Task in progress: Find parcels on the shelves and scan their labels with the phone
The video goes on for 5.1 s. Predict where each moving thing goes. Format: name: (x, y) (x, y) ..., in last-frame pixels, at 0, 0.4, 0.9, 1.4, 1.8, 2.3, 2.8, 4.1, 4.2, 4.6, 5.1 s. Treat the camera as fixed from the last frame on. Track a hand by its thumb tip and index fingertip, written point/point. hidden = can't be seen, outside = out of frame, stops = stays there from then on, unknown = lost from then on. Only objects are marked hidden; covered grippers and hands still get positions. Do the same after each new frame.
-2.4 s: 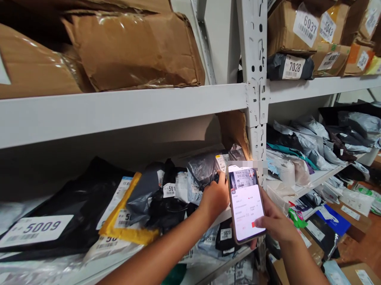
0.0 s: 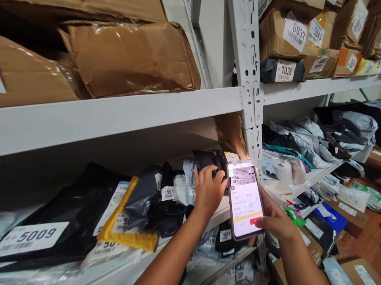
smartphone: (245, 199) (271, 210) outside hidden hidden hidden hidden hidden hidden hidden hidden
small dark plastic mailer bag: (214, 162) (222, 159) (230, 162) stops
left hand: (221, 178)/(222, 174) (233, 170)/(227, 148) outside unknown
right hand: (252, 227)/(245, 181) (284, 225)/(270, 198) outside unknown

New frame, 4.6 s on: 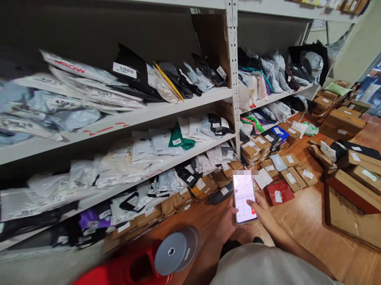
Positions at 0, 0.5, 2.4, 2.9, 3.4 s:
smartphone: (245, 198) (246, 197) (230, 205) (221, 203) (220, 203)
left hand: (239, 209)/(238, 187) (240, 208)/(239, 187) (214, 197)/(213, 198) (213, 201)/(212, 200) (213, 201)/(212, 200)
right hand: (245, 201)/(243, 195) (253, 202)/(247, 193) (231, 202)/(230, 202) (223, 199)/(221, 201) (222, 198)/(220, 200)

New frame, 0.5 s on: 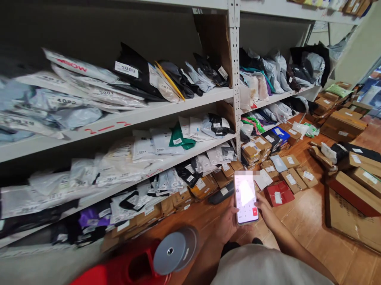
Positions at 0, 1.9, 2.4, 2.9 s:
smartphone: (246, 198) (229, 205) (220, 204) (220, 203)
left hand: (240, 209)/(239, 188) (214, 197)/(213, 198) (213, 201)/(212, 200) (213, 201)/(212, 200)
right hand: (253, 204)/(247, 194) (231, 202)/(230, 203) (223, 200)/(221, 201) (222, 199)/(220, 200)

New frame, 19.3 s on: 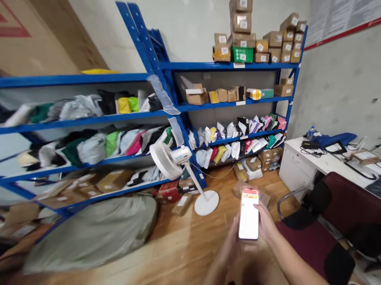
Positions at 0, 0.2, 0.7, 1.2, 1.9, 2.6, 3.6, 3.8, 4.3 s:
smartphone: (249, 214) (239, 200) (227, 193) (226, 193) (228, 195) (225, 196) (224, 196) (224, 196) (225, 193)
left hand: (236, 217)/(247, 212) (226, 199)/(234, 194) (214, 195)/(223, 191) (215, 198)/(220, 191) (214, 195)/(226, 189) (211, 195)/(223, 188) (211, 194)/(219, 190) stops
right hand: (252, 207)/(250, 202) (239, 195)/(240, 188) (225, 188)/(227, 182) (226, 183)/(226, 180) (229, 192)/(228, 187) (227, 197)/(225, 186) (227, 199)/(223, 185) (227, 198)/(223, 185) (226, 182)/(224, 183)

